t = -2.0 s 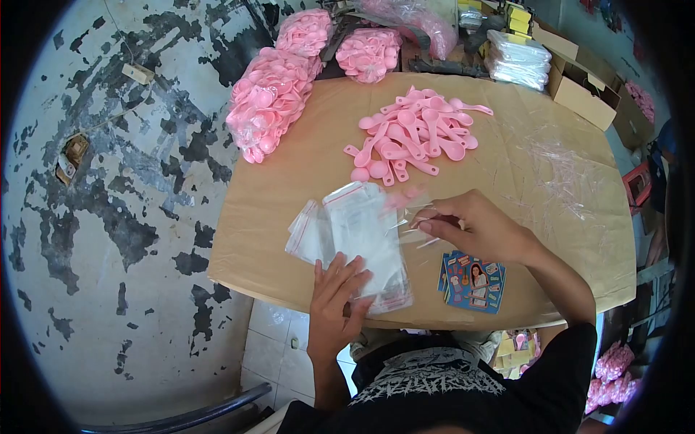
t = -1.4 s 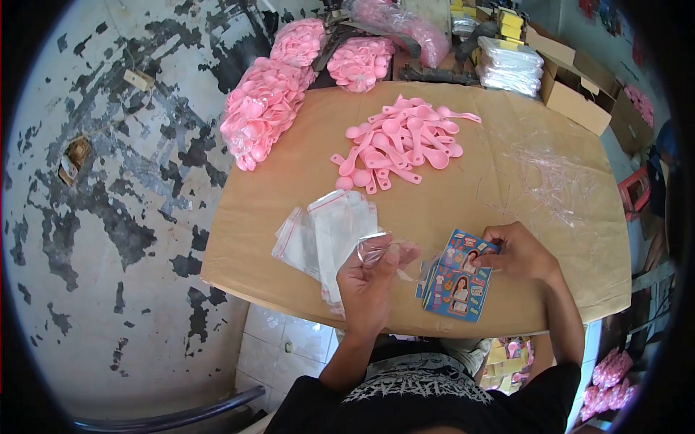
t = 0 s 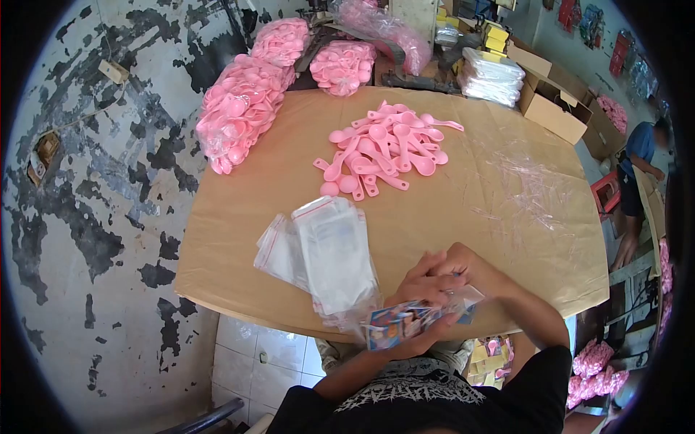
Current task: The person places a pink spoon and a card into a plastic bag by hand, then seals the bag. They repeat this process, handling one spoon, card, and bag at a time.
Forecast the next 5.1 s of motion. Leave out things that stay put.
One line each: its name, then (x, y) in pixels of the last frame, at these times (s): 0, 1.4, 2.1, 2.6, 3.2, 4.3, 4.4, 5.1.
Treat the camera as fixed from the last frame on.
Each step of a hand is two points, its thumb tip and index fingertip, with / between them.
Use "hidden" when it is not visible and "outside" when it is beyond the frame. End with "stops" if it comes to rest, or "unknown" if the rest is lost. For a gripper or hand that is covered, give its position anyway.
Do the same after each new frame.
clear plastic bag: (407, 319) (364, 279) (359, 303) (424, 283) (429, 289) (430, 316) (430, 317) (402, 289)
blue printed card with yellow back: (404, 323) (354, 283) (357, 308) (409, 277) (422, 278) (423, 304) (423, 304) (386, 292)
pink plastic spoon: hidden (427, 270) (443, 275) (452, 291) (423, 296) (421, 326) (423, 324) (408, 295)
pile of pink plastic spoons: (382, 148) (382, 148) (382, 148) (382, 148) (376, 161) (411, 194) stops
left hand: (453, 314)/(446, 294) (378, 275)/(358, 252) (405, 286)/(378, 271) (406, 287)/(412, 251) (407, 294)/(427, 261) (410, 342)/(427, 295) (414, 340)/(430, 293) (420, 298)/(385, 250)
right hand: (432, 300)/(431, 292) (448, 272)/(442, 266) (453, 277)/(448, 272) (456, 309)/(455, 268) (376, 122)/(377, 106) (390, 120)/(389, 113) (412, 119)/(414, 109) (465, 304)/(473, 283)

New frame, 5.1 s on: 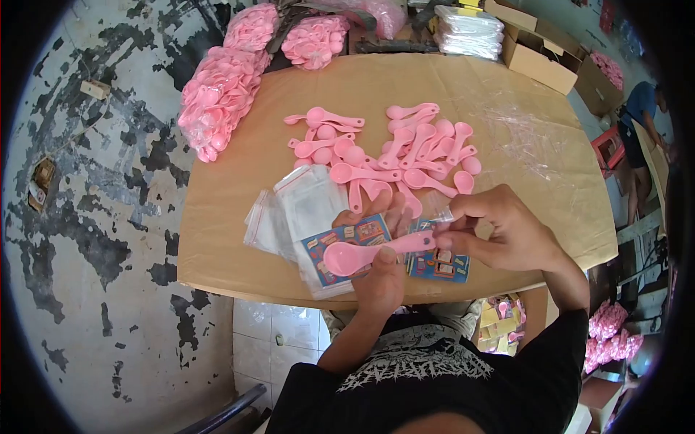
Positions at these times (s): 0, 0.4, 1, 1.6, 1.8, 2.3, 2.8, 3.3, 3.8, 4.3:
clear plastic bag: (369, 244) (483, 190) (436, 250) (438, 247) (437, 249) (430, 242) (424, 226) (426, 234) (437, 246) (449, 241)
blue printed card with yellow back: (347, 247) (487, 205) (440, 267) (439, 266) (438, 269) (429, 257) (424, 245) (427, 242) (436, 251) (448, 246)
pink plastic spoon: (377, 251) (477, 176) (453, 238) (448, 234) (446, 233) (442, 230) (431, 208) hidden hidden hidden
left hand: (388, 253)/(352, 207) (472, 258)/(432, 190) (428, 223)/(436, 202) (434, 223)/(435, 204) (435, 229)/(439, 208) (407, 207)/(426, 200) (389, 199)/(405, 185) (397, 212)/(410, 200) (415, 227)/(426, 222) (443, 243)/(426, 234)
right hand: (441, 257)/(448, 234) (492, 178)/(488, 178) (453, 210)/(444, 198) (454, 213)/(451, 194) (455, 208)/(454, 197) (519, 165)/(508, 159) (433, 219)/(428, 202) (442, 205)/(430, 200) (468, 221)/(455, 223) (466, 232)/(454, 207)

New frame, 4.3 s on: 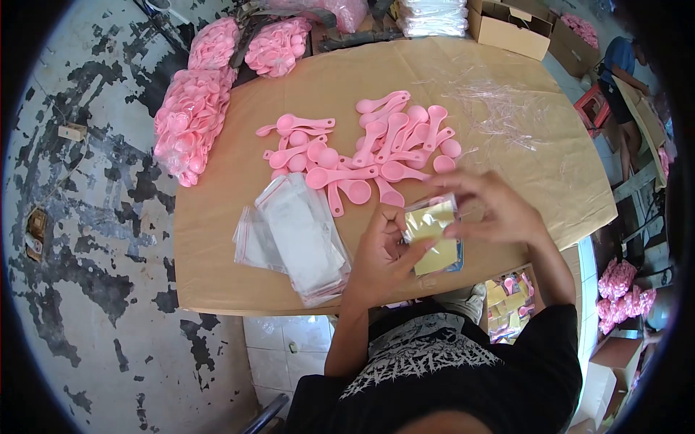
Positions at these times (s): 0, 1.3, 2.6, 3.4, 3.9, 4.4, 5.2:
clear plastic bag: (304, 237) (303, 237) (347, 223) (364, 223) (395, 228) (401, 271) (366, 254)
blue printed card with yellow back: (445, 247) (445, 247) (427, 206) (421, 230) (396, 232) (380, 278) (333, 270)
pink plastic spoon: (444, 167) (444, 167) (444, 167) (444, 167) (444, 167) (444, 167) (468, 213)
left hand: (427, 236)/(409, 228) (311, 279)/(305, 258) (349, 226)/(342, 209) (384, 226)/(373, 201) (407, 234)/(397, 202) (431, 283)/(412, 245) (385, 277)/(333, 238)
right hand: (449, 221)/(432, 198) (332, 239)/(343, 231) (434, 208)/(425, 202) (431, 236)/(418, 227) (418, 235)/(404, 222) (420, 261)/(416, 248) (480, 212)/(474, 209)

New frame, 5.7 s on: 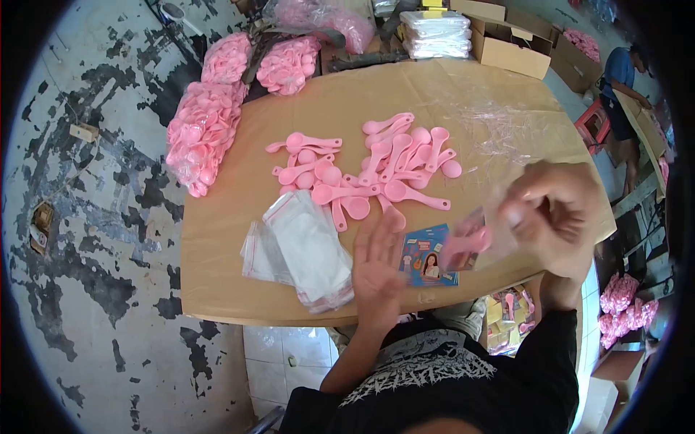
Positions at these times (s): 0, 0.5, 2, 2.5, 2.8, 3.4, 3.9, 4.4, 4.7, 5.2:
clear plastic bag: (478, 237) (426, 261) (428, 245) (428, 262) (436, 259) (440, 269) (442, 277) (451, 267) hidden hidden
blue printed card with yellow back: (465, 245) (433, 287) (431, 270) (428, 275) (439, 269) (440, 276) (444, 285) (451, 274) hidden hidden
pink plastic spoon: (465, 244) (417, 267) (417, 245) (417, 246) (420, 235) (425, 243) (429, 250) (434, 246) hidden hidden
left hand: (405, 278)/(380, 216) (423, 272)/(428, 246) (408, 220)/(412, 207) (407, 233)/(414, 218) (420, 240)/(423, 222) (415, 253)/(427, 248) (409, 259)/(419, 259) (442, 275)/(429, 253) (304, 298)/(293, 283) (320, 291)/(311, 272)
right hand: (500, 214)/(502, 217) (428, 223)/(419, 209) (481, 206)/(470, 192) (436, 239)/(425, 231) (443, 227)/(432, 219) (467, 246)/(458, 247) (469, 248)/(462, 251) (460, 257)/(446, 237) (525, 267)/(516, 253) (320, 245)/(337, 238)

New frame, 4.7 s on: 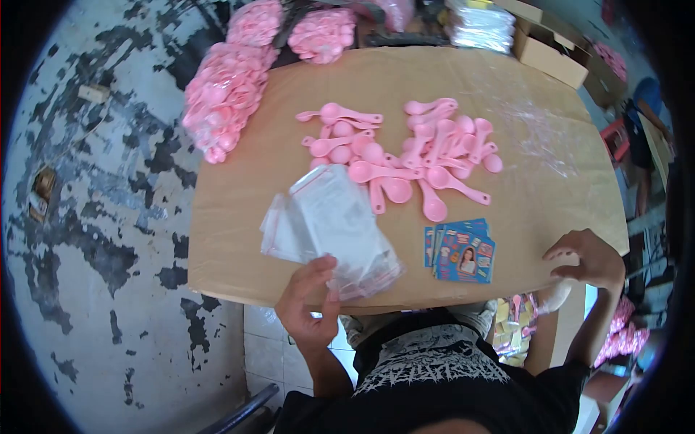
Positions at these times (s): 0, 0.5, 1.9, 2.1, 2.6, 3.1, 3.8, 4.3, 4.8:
clear plastic bag: (342, 228) (344, 230) (415, 236) (419, 244) (400, 243) (443, 244) (445, 272) (378, 255) (413, 256)
blue printed card with yellow back: (465, 258) (465, 258) (465, 215) (456, 228) (452, 239) (438, 245) (416, 276) (345, 262) (379, 253)
pink plastic spoon: (455, 183) (455, 183) (455, 183) (455, 183) (455, 183) (455, 183) (455, 183) (456, 181) (465, 244)
left hand: (339, 286)/(330, 268) (352, 277)/(345, 257) (415, 243)/(413, 219) (407, 249)/(402, 228) (416, 248)/(410, 229) (476, 277)/(463, 246) (473, 283)/(456, 249) (389, 265)/(344, 216) (408, 265)/(388, 215)
right hand: (555, 273)/(549, 259) (360, 228)/(377, 222) (488, 228)/(485, 218) (485, 234)/(479, 228) (478, 251)/(472, 243) (463, 247)/(452, 239) (450, 261)/(445, 253) (474, 192)/(470, 176) (485, 264)/(477, 249)

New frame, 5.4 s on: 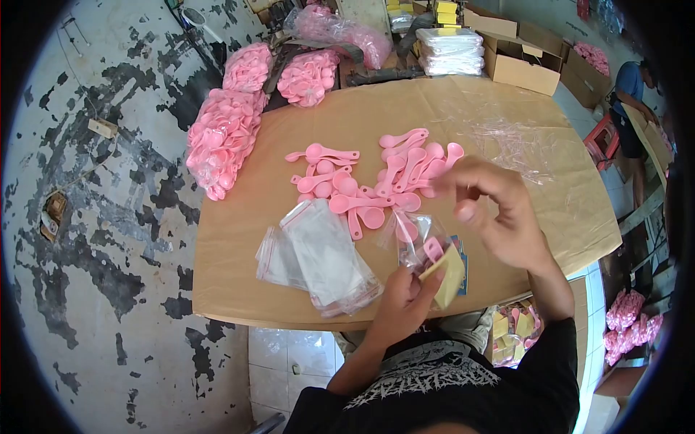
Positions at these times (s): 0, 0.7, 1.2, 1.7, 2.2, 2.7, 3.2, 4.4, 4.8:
clear plastic bag: (426, 255) (427, 283) (424, 283) (422, 257) (425, 258) (433, 274) (434, 274) hidden hidden
blue printed card with yellow back: (444, 276) (428, 308) (425, 305) (423, 285) (424, 281) (432, 283) (433, 283) hidden hidden
pink plastic spoon: (434, 252) (437, 279) (437, 284) (438, 256) (433, 250) (445, 252) hidden hidden hidden
clear plastic bag: hidden hidden hidden hidden hidden hidden (327, 253) (319, 252) (371, 260)
left hand: (444, 279)/(436, 248) (417, 261)/(415, 235) (393, 260)/(413, 243) (406, 230)/(416, 212) (413, 241)/(425, 224) (415, 256)/(432, 247) (431, 273)/(419, 264) (335, 292)/(332, 274) (354, 277)/(369, 257)
right hand: (436, 215)/(433, 180) (429, 246)/(423, 228) (525, 222)/(525, 212) (448, 249)/(438, 230) (439, 248)/(430, 239) (464, 254)/(451, 253) (467, 243)/(457, 230) (359, 246)/(364, 246) (389, 265)/(392, 263)

